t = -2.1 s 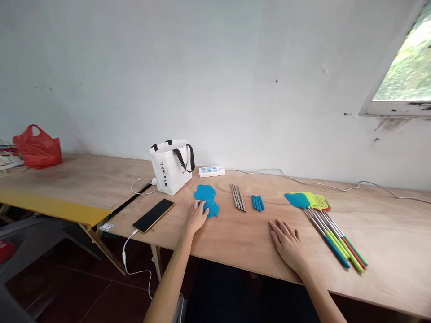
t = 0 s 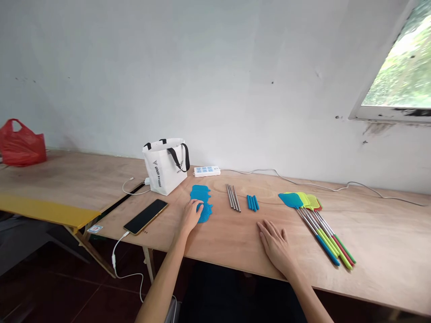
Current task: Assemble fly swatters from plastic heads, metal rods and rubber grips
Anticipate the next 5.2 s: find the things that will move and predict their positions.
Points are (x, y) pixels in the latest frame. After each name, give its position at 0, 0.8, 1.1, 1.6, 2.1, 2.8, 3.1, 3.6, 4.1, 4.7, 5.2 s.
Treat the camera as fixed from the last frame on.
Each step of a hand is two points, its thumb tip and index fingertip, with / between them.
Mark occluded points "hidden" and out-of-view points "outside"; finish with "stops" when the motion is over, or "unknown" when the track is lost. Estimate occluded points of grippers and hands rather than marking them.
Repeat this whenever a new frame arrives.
blue swatter head: (203, 213) (198, 216) (198, 216) (198, 216) (198, 216) (198, 216) (198, 216) (198, 216) (198, 216) (196, 216) (194, 219)
metal rod: (237, 198) (239, 203) (242, 210) (245, 206) (243, 205) (244, 215) (249, 228) (257, 235) (252, 239) stops
metal rod: (234, 198) (235, 201) (238, 212) (242, 217) (239, 213) (240, 218) (245, 226) (247, 226) (237, 239) (234, 252) (241, 259)
blue rubber grip: (251, 203) (251, 203) (251, 203) (251, 203) (251, 203) (251, 203) (251, 203) (251, 203) (252, 205) (255, 211) (254, 211)
blue rubber grip: (249, 203) (249, 203) (249, 203) (249, 203) (249, 203) (249, 203) (249, 203) (249, 203) (249, 207) (253, 212) (252, 212)
left hand: (202, 204)/(205, 204) (248, 230)/(250, 214) (251, 243)/(257, 228) (244, 233)/(250, 220) (244, 233)/(247, 219) (244, 233)/(250, 226) (248, 234)/(256, 234) (255, 241)/(261, 237) (259, 248)/(255, 241) (215, 219)/(209, 208) (259, 270)/(259, 243)
right hand: (263, 235)/(258, 224) (253, 238)/(249, 226) (255, 237)/(249, 224) (252, 238)/(246, 223) (248, 234)/(243, 218) (255, 239)/(244, 230) (263, 240)/(254, 244) (258, 216)/(252, 216) (253, 220)/(247, 214) (255, 221)/(253, 224) (258, 220)/(253, 223)

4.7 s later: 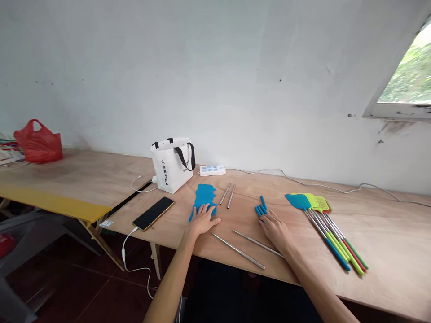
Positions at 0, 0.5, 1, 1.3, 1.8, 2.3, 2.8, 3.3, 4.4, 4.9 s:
blue swatter head: (201, 214) (199, 217) (199, 217) (197, 217) (195, 219) (198, 223) (190, 221) stops
blue swatter head: (205, 206) (205, 206) (205, 206) (205, 206) (203, 212) (204, 217) (200, 214) stops
metal rod: (258, 243) (257, 243) (243, 232) (233, 223) (231, 222) (232, 220) (225, 218) (231, 222) (245, 231) (244, 231)
metal rod: (238, 251) (245, 259) (236, 236) (228, 226) (226, 226) (228, 226) (222, 222) (226, 226) (239, 234) (238, 233)
blue rubber grip: (261, 211) (260, 211) (269, 220) (267, 221) (268, 223) (265, 227) (267, 226) (269, 229) (276, 222) (278, 207)
blue rubber grip: (258, 213) (257, 212) (264, 219) (264, 222) (264, 222) (262, 227) (263, 225) (264, 227) (267, 225) (267, 225)
blue rubber grip: (263, 210) (262, 209) (267, 213) (270, 216) (273, 219) (270, 219) (271, 217) (271, 217) (269, 217) (270, 204)
left hand: (219, 218)/(214, 207) (264, 270)/(264, 244) (253, 239)/(242, 233) (238, 229)/(227, 210) (233, 227)/(222, 210) (235, 229)/(234, 217) (228, 224)/(228, 214) (233, 226)/(234, 222) (253, 234)/(251, 230) (253, 235)/(250, 231)
right hand: (260, 221)/(257, 224) (263, 220)/(258, 223) (271, 226)/(262, 220) (273, 231)/(266, 230) (269, 235)/(262, 225) (272, 235)/(261, 224) (272, 232)/(265, 222) (271, 233)/(265, 227) (276, 223)/(272, 218) (276, 208)/(273, 205)

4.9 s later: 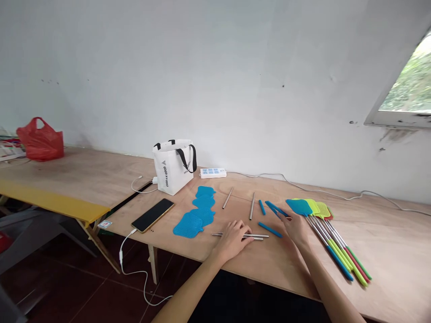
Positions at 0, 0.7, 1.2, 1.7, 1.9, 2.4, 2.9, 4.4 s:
metal rod: (245, 235) (243, 235) (243, 234) (239, 235) (239, 235) (234, 234) (235, 235) (238, 239)
blue rubber grip: (280, 212) (280, 229) (277, 235) (264, 238) (261, 239) (260, 234) (262, 234) (262, 239)
right hand: (278, 212)/(274, 209) (288, 229)/(283, 229) (285, 233)/(281, 236) (273, 236)/(271, 243) (269, 240)/(265, 242) (277, 238)/(273, 231) (280, 237)/(277, 235) (279, 235)/(274, 231)

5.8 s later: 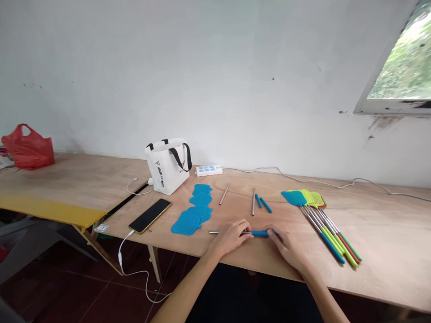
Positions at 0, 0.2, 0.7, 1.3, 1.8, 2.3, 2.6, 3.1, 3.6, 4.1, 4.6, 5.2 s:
metal rod: (234, 233) (235, 234) (234, 234) (244, 228) (246, 227) (246, 223) (247, 224) (246, 223) (248, 223) (246, 222) (247, 218) (249, 219)
metal rod: (236, 231) (236, 232) (236, 233) (244, 230) (245, 231) (246, 229) (247, 229) (247, 228) (248, 227) stops
blue rubber grip: (259, 234) (256, 236) (257, 236) (265, 229) (266, 227) (267, 227) (268, 228) (267, 227) (268, 226) stops
blue rubber grip: (263, 232) (261, 235) (262, 234) (266, 231) (267, 232) (269, 237) (270, 234) (269, 232) (272, 233) (272, 232) stops
left hand: (253, 236)/(250, 235) (256, 240)/(251, 236) (256, 241)/(254, 236) (251, 234)/(250, 230) (251, 233)/(249, 231) (248, 232)/(247, 229) (243, 230)/(248, 229) (244, 230)/(249, 229) (245, 229)/(249, 228) (245, 230)/(250, 228) (241, 225)/(242, 221) (241, 225)/(243, 218)
right hand: (269, 231)/(262, 231) (265, 235)/(259, 235) (262, 236)/(259, 237) (268, 230)/(267, 229) (268, 230)/(268, 226) (269, 234)/(267, 224) (272, 236)/(268, 224) (274, 235)/(274, 233) (275, 234)/(276, 234) (275, 233)/(277, 234) (277, 232)/(277, 231) (279, 233)/(277, 230)

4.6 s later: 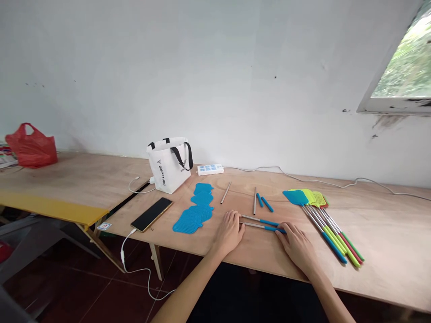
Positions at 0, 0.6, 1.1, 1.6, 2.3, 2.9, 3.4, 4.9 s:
blue swatter head: (188, 223) (188, 223) (188, 223) (188, 223) (188, 223) (188, 223) (188, 223) (202, 227)
blue swatter head: (200, 214) (200, 214) (200, 214) (200, 214) (200, 214) (200, 214) (200, 214) (211, 218)
metal rod: (248, 217) (250, 218) (251, 219) (251, 218) (253, 219) (259, 228) (257, 226) (254, 223)
metal rod: (251, 225) (251, 224) (252, 224) (251, 224) (252, 225) (258, 233) (256, 229) (253, 227)
blue rubber grip: (269, 223) (270, 222) (273, 224) (272, 223) (274, 224) (285, 230) (285, 230) (287, 234)
left hand: (242, 224)/(243, 220) (242, 224)/(244, 217) (242, 224)/(244, 216) (242, 224)/(244, 223) (244, 225)/(247, 225) (252, 234)/(256, 234) (249, 228)/(251, 229) (207, 225)/(198, 214)
right hand: (278, 231)/(278, 230) (280, 232)/(278, 228) (282, 231)/(279, 225) (282, 231)/(279, 225) (278, 232)/(277, 229) (265, 237)/(261, 234) (268, 234)/(265, 232) (268, 234)/(264, 235)

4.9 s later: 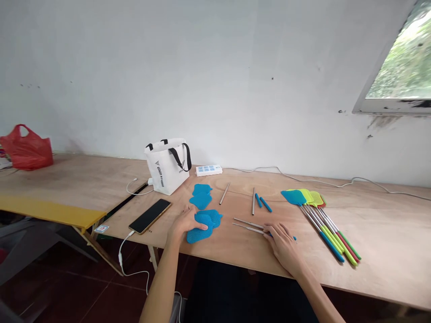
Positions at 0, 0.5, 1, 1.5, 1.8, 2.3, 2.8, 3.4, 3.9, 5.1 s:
blue swatter head: (201, 229) (228, 210) (235, 216) (240, 221) (241, 222) (239, 219) (240, 220) (244, 223) stops
metal rod: (253, 223) (255, 227) (278, 236) (279, 237) (279, 237) (278, 236) (279, 237) (283, 240) (284, 241) (280, 240)
blue rubber grip: (286, 234) (293, 237) (312, 251) (312, 252) (311, 252) (311, 251) (312, 252) (316, 255) (319, 258) (313, 254)
left hand: (206, 226)/(197, 216) (231, 203)/(223, 210) (238, 208)/(233, 215) (244, 212)/(236, 220) (246, 214)/(238, 222) (243, 210)/(236, 219) (244, 213)/(237, 222) (249, 219)/(236, 229) (248, 216)/(238, 227) (247, 215)/(234, 225)
right hand: (267, 234)/(263, 236) (270, 234)/(264, 227) (269, 234)/(262, 231) (272, 239)/(258, 227) (272, 238)/(259, 229) (273, 238)/(259, 228) (270, 237)/(259, 229) (272, 237)/(262, 231) (270, 238)/(259, 229) (267, 236)/(261, 235)

